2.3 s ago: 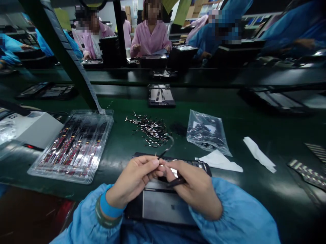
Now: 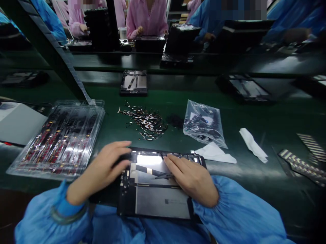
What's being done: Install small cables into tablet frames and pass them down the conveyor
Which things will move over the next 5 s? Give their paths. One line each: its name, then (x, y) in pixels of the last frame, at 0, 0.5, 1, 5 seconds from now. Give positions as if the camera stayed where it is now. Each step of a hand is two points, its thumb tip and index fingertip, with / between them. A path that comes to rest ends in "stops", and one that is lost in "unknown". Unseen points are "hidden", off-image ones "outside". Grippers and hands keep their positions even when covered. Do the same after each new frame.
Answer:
black tablet frame: (160, 184) (162, 184) (163, 183) (111, 80)
black tweezers: (164, 176) (163, 176) (171, 178) hidden
left hand: (123, 159)/(127, 151) (155, 166)/(160, 166) (157, 165)/(165, 160) (74, 139)/(68, 140)
right hand: (173, 166)/(165, 159) (172, 165)/(165, 159) (189, 171)/(176, 162) unknown

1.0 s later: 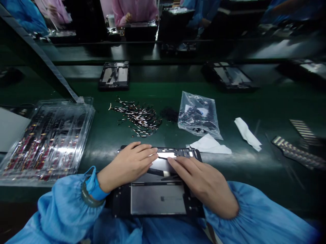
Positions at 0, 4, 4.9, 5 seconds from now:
black tablet frame: (157, 183) (88, 73) stops
black tablet frame: (229, 75) hidden hidden (162, 104)
black tweezers: (166, 176) hidden hidden (209, 105)
left hand: (151, 163)/(160, 157) (61, 143)/(55, 144) (114, 150)/(112, 132) (119, 152)/(123, 133)

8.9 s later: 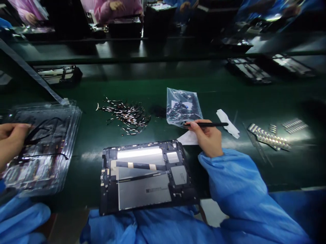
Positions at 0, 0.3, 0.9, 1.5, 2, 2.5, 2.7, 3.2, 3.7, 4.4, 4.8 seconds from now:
black tweezers: (206, 125) (200, 127) (183, 133) (157, 141) (164, 133) (156, 137) (167, 130) (129, 179) (154, 171) (131, 189) (196, 138)
small black flex cable: hidden (36, 135) (15, 131) (123, 153) (115, 147) (115, 144) (119, 145) (129, 149) (131, 154) (127, 165) (176, 142)

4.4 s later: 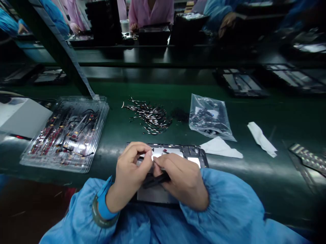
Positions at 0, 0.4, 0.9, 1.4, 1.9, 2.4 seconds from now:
black tweezers: (155, 180) (230, 144) (180, 157) (167, 165) (164, 164) (172, 167)
small black flex cable: (152, 159) (204, 144) (174, 144) (166, 147) (165, 148) (168, 147)
left hand: (148, 151)/(151, 152) (59, 173)/(60, 169) unknown
right hand: (156, 163)/(153, 166) (198, 137)/(201, 141) (180, 148)/(173, 144) (177, 157)/(168, 149) (173, 156)/(167, 149) (188, 160)/(175, 154)

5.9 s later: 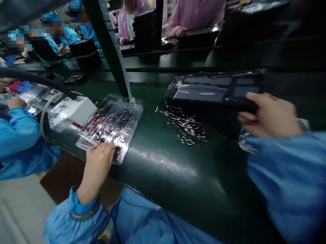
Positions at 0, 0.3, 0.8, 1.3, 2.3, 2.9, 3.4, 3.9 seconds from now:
black tablet frame: (216, 91) (201, 80) (169, 78) stops
black tweezers: hidden hidden (167, 133) (192, 127) (159, 149) (153, 137) (151, 144) (159, 148)
small black flex cable: hidden (110, 141) (159, 143) (169, 149) (138, 135) (119, 142) (124, 141) (138, 135)
small black flex cable: hidden hidden hidden (169, 181) hidden (142, 136) (140, 139) (153, 126)
left hand: (114, 150)/(117, 146) (110, 145)/(114, 142) (157, 137)/(159, 128) (176, 155)/(182, 156) (146, 136)/(149, 128) (126, 136)/(131, 125) (130, 134)/(135, 126) (144, 142)/(150, 145)
right hand: (239, 85)/(228, 91) (195, 76)/(189, 81) (158, 140)/(152, 138) (177, 132)/(176, 131) (167, 149)/(159, 143) (156, 138)/(150, 136) (151, 145)/(144, 143) (157, 142)/(151, 135)

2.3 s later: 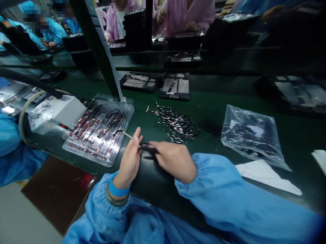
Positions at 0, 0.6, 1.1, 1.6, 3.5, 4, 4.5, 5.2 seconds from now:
black tablet frame: (298, 94) (298, 94) (298, 94) (298, 94) (212, 95) (172, 181) (182, 183) (182, 183)
black tweezers: (149, 148) (144, 137) (141, 144) (148, 147) (282, 104) outside (282, 159) (287, 158)
small black flex cable: (128, 136) (108, 143) (114, 141) (128, 136) (153, 126) (137, 140) (139, 130) (141, 131)
small black flex cable: hidden (133, 136) (132, 139) (144, 126) (146, 125) stops
left hand: (137, 136)/(139, 128) (116, 137)/(121, 126) (121, 135)/(126, 126) (134, 143)/(140, 145) (161, 130)/(161, 126) (144, 154)/(142, 146) (152, 138)/(146, 132) (150, 137)/(148, 135)
right hand: (157, 148)/(150, 142) (146, 137)/(140, 136) (142, 145)/(135, 143) (147, 141)/(141, 135) (241, 111)/(246, 123) outside/(307, 170) (257, 151)/(255, 148) (262, 148)/(258, 146)

